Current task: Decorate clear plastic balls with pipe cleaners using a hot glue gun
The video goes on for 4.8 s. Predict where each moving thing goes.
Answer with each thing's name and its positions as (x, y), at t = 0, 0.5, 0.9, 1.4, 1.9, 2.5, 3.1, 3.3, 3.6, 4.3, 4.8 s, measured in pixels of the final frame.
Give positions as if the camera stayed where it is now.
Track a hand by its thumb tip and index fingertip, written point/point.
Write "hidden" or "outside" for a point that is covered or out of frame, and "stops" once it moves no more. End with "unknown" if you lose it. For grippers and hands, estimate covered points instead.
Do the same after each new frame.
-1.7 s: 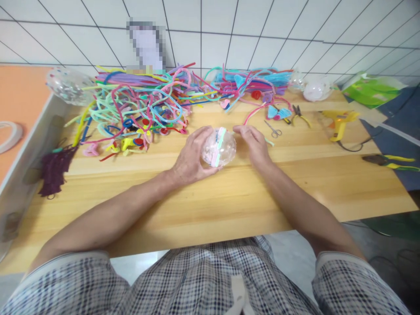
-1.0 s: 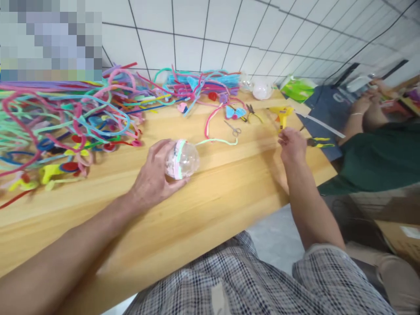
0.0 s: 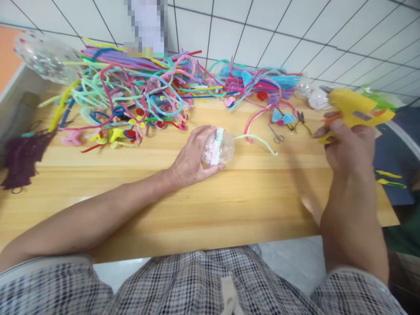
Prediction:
clear plastic ball with pastel pipe cleaner bands: (218, 147) (218, 147) (220, 146) (221, 146) (221, 147) (222, 145) (226, 144) stops
yellow hot glue gun: (356, 109) (268, 154) (267, 157) (265, 157) (264, 158) (271, 154) (273, 153) (268, 155) stops
left hand: (221, 166)/(218, 129) (222, 166)/(218, 129) (225, 168)/(221, 129) (226, 169)/(222, 130) (226, 169)/(222, 130) (225, 165)/(224, 128) (230, 164)/(229, 127) stops
right hand: (323, 122)/(331, 121) (254, 165)/(256, 163) (252, 170)/(252, 161) (252, 168)/(250, 160) (251, 169)/(249, 161) (254, 164)/(260, 163) (255, 164)/(256, 163) (254, 165)/(254, 163) (255, 166)/(254, 161) (254, 165)/(252, 160) (255, 166)/(251, 159)

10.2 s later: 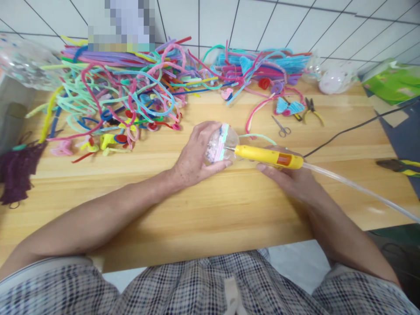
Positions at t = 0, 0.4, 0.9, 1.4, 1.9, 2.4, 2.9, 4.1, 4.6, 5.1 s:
yellow hot glue gun: (269, 157) (269, 155) (270, 152) (270, 154) (273, 153) (268, 155) (269, 152) (279, 154) (289, 144) (369, 105)
right hand: (255, 165)/(257, 165) (254, 164)/(253, 165) (254, 164)/(249, 161) (254, 165)/(248, 161) (256, 163)/(251, 162) (255, 164)/(252, 164) (254, 163)/(251, 162) (259, 165)/(253, 160) (272, 154)/(269, 150) (346, 116)/(346, 116)

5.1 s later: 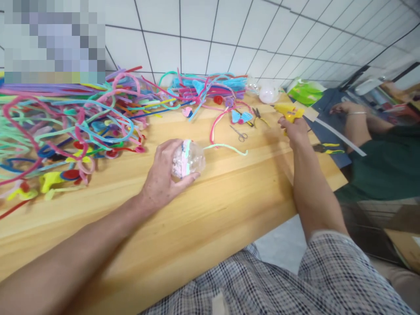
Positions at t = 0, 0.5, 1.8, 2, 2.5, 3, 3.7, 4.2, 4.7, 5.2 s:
yellow hot glue gun: (290, 111) hidden (270, 127) stops
light green pipe cleaner: (226, 146) (226, 146) (211, 118) (211, 117) (216, 115) (214, 119) (217, 140) (217, 141) (216, 135) (224, 144)
left hand: (195, 172)/(186, 143) (194, 172)/(185, 144) (199, 176)/(185, 144) (198, 175)/(185, 145) (196, 175)/(186, 146) (188, 170)/(186, 147) (189, 171)/(185, 148) (186, 172)/(185, 148) (189, 173)/(185, 148) (191, 174)/(189, 150)

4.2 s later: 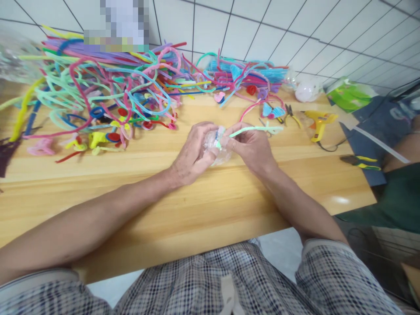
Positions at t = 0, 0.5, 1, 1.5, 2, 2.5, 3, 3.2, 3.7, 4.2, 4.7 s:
light green pipe cleaner: (253, 129) (254, 122) (262, 132) (279, 136) (259, 114) (248, 109) (252, 109) (252, 108) (243, 116) stops
right hand: (214, 141)/(224, 140) (219, 133)/(230, 142) (223, 147)/(223, 148) (225, 149)/(227, 152) (227, 144)/(233, 143) (222, 140)/(228, 141) (222, 143)/(228, 139) (220, 142)/(229, 135) (220, 137)/(222, 129) stops

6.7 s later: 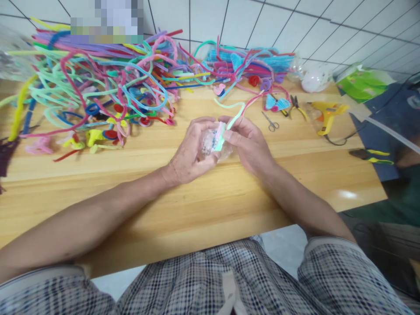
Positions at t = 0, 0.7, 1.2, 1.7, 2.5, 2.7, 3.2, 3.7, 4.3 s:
light green pipe cleaner: (241, 107) (260, 102) (248, 97) (246, 107) (248, 106) (250, 105) (248, 106) (251, 105) (253, 102)
right hand: (219, 130)/(224, 129) (218, 140)/(222, 139) (219, 140)/(222, 146) (219, 135)/(220, 129) (219, 134)/(220, 124) (221, 131)/(223, 126) (220, 130)/(222, 126) (221, 128)/(221, 125) (216, 139)/(222, 133)

